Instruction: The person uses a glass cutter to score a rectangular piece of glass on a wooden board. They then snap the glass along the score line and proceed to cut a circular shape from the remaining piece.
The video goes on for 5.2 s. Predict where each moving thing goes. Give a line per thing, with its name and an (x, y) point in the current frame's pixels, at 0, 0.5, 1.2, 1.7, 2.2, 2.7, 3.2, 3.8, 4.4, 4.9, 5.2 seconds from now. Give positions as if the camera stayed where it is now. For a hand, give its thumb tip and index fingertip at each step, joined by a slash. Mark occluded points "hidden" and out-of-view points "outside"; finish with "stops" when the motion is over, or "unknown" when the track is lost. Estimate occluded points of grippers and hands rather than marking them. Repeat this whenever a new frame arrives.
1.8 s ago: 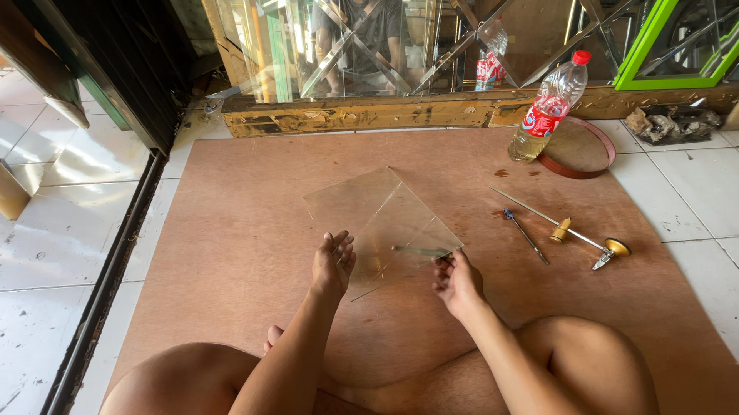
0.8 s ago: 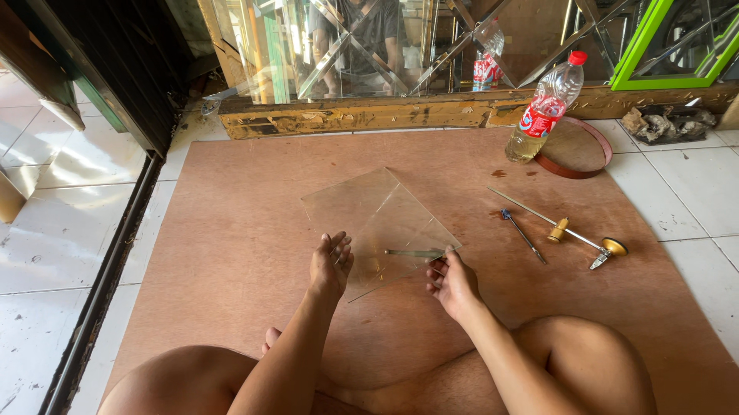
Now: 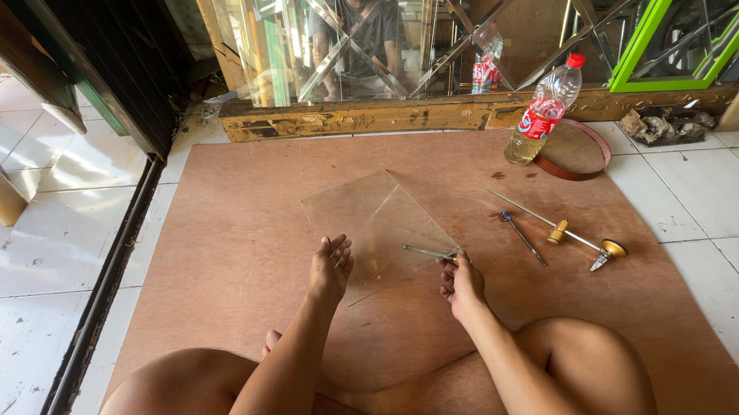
clear glass sheet: (378, 232) (378, 232) (397, 245) (399, 236) (406, 225) (405, 224) (403, 221) (395, 216) (390, 212) stops
pen-style glass cutter: (434, 254) (438, 245) (460, 246) (478, 246) (478, 246) (462, 245) (450, 267) (434, 251) (407, 244) (417, 246) (419, 250)
left hand: (324, 238)/(343, 236) (325, 238)/(343, 236) (340, 233)/(357, 237) (344, 210)/(326, 199) (353, 242)/(351, 258) (348, 250)/(363, 253) (346, 244)/(357, 248) (326, 251)/(344, 236) (347, 248)/(336, 238) stops
right hand: (462, 251)/(449, 258) (469, 248)/(453, 254) (459, 215)/(434, 229) (445, 230)/(433, 220) (430, 234)/(430, 223) (461, 251)/(473, 239) (451, 264)/(441, 253) (444, 247)/(437, 249) (427, 243)/(414, 246) (437, 246)/(424, 247) (433, 247)/(421, 248)

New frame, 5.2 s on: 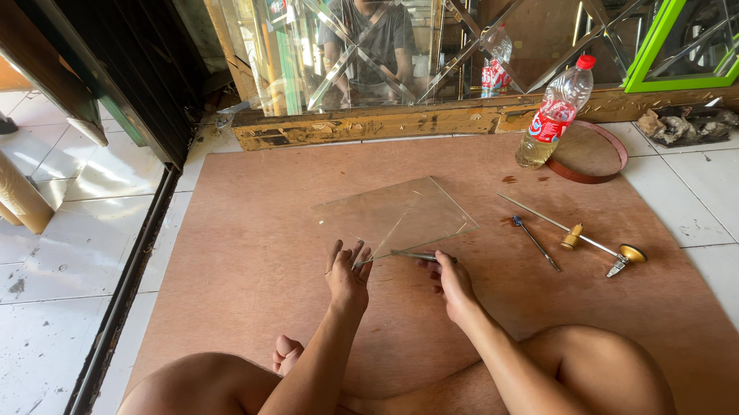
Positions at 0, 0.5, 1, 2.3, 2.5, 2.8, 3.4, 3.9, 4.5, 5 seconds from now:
clear glass sheet: (394, 218) (393, 218) (393, 219) (372, 227) (373, 228) (371, 228) (373, 228) (371, 228) stops
pen-style glass cutter: (423, 256) (427, 248) (431, 249) (414, 258) (416, 254) (403, 259) (406, 261) (414, 259) (435, 254) (443, 248)
left hand: (349, 254)/(340, 243) (347, 253)/(338, 243) (348, 253)/(340, 244) (349, 256)/(327, 253) (351, 254)/(328, 253) (350, 253)/(328, 253) (351, 255)/(332, 253) (350, 254)/(330, 253) stops
right hand: (438, 252)/(426, 254) (450, 249)/(437, 251) (455, 248)/(439, 249) (437, 257)/(426, 263) (439, 254)/(427, 260) (428, 255)/(416, 262) (429, 261)/(414, 267) (439, 257)/(427, 264) (461, 257)/(448, 262) (468, 257)/(455, 260)

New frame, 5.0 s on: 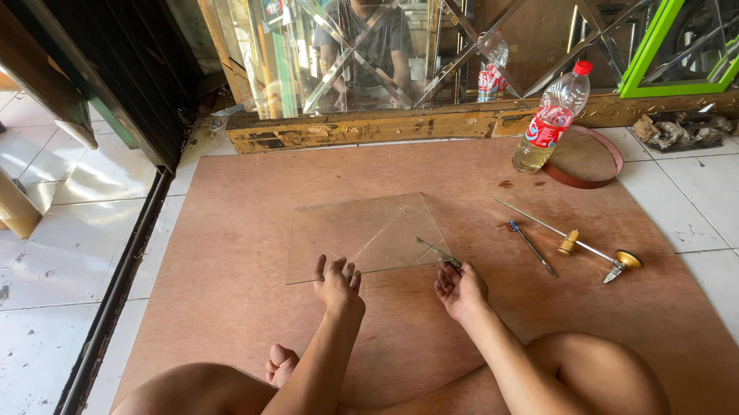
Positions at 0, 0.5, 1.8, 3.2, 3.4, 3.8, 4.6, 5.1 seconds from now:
left hand: (342, 262)/(322, 260) (332, 260)/(324, 257) (329, 244)/(335, 239) (331, 251)/(345, 246) stops
right hand: (465, 262)/(452, 264) (463, 252)/(452, 258) (445, 243)/(423, 249) (448, 251)/(443, 256) (451, 246)/(437, 252) (452, 249)/(439, 254) (470, 249)/(454, 251) (458, 248)/(442, 252)

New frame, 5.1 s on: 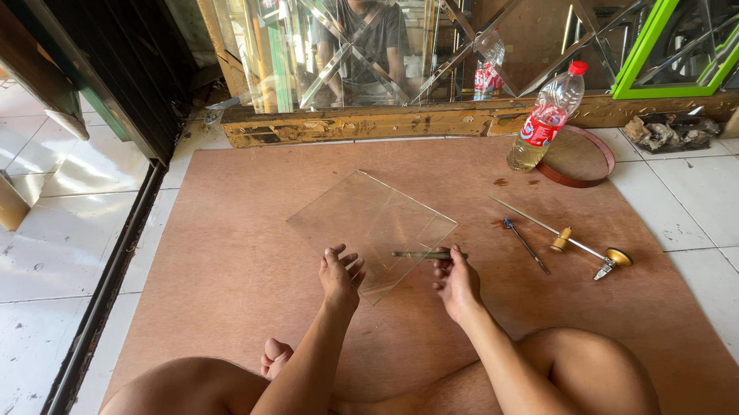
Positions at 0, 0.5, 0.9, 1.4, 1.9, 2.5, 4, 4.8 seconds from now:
clear glass sheet: (372, 231) (372, 231) (372, 230) (379, 228) (363, 233) (365, 233) (352, 235) (353, 237)
pen-style glass cutter: (430, 255) (403, 261) (395, 263) (447, 286) stops
left hand: (328, 251)/(341, 247) (327, 250)/(340, 246) (326, 249)/(341, 244) (346, 250)/(355, 246) (361, 255)/(358, 254) (355, 246)/(358, 242) (383, 257)/(396, 272) (377, 263)/(392, 277)
right hand: (455, 246)/(438, 250) (431, 251)/(417, 255) (426, 253)/(416, 258) (447, 238)/(447, 245) (415, 256)/(420, 257) (420, 261)/(423, 261) (413, 251)/(412, 262) (421, 257)/(423, 265)

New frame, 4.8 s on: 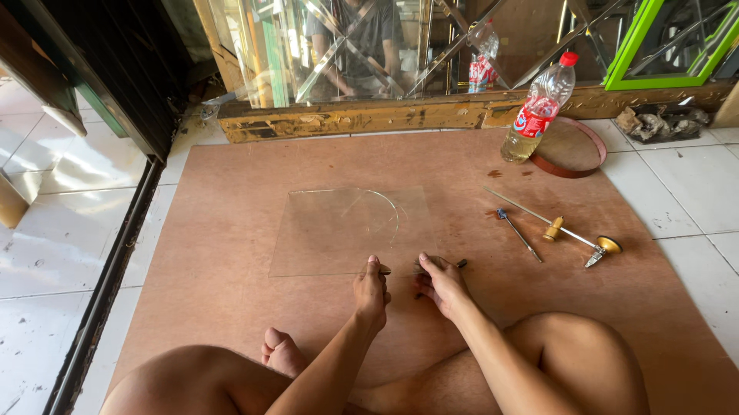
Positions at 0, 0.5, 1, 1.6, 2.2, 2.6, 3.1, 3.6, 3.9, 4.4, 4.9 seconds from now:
clear glass sheet: (350, 233) (338, 233) (368, 216) (371, 238) (379, 218) (383, 223) (379, 220) stops
curved glass offcut: (417, 225) (450, 218) (446, 219) (451, 209) stops
left hand: (374, 259)/(389, 272) (379, 260)/(386, 281) (394, 267)/(393, 288) (386, 242)/(403, 241) (354, 242)/(364, 234) (342, 233)/(354, 229) (332, 230)/(340, 231) (355, 246)/(368, 269) (368, 240)/(375, 265) (366, 246)/(373, 265) (360, 248)/(366, 268)
right hand: (418, 252)/(420, 260) (441, 247)/(442, 251) (454, 213)/(434, 225) (404, 245)/(410, 242) (457, 203)/(435, 222) (444, 220)/(444, 225) (414, 248)/(418, 247) (404, 241)/(403, 247) (404, 239)/(405, 243) (403, 242)/(404, 245) (399, 247)/(400, 249)

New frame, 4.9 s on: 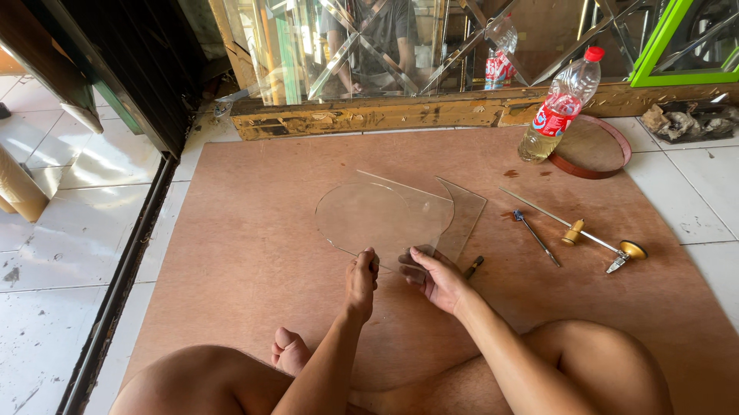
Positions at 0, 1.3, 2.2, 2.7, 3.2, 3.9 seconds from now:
clear glass sheet: (386, 221) (382, 227) (379, 231) (403, 235) (383, 224) (375, 218)
pen-style glass cutter: (468, 274) (468, 274) (468, 274) (468, 274) (468, 274) (419, 261)
left hand: (370, 249)/(376, 269) (328, 249)/(358, 251) (320, 261)/(353, 254) (314, 210)/(321, 236) (321, 227)/(326, 230) (327, 245)/(331, 246)
right hand: (409, 249)/(411, 250) (423, 237)/(419, 241) (432, 229)/(428, 234) (462, 216)/(457, 224) (463, 235)/(480, 245) (448, 251)/(451, 260)

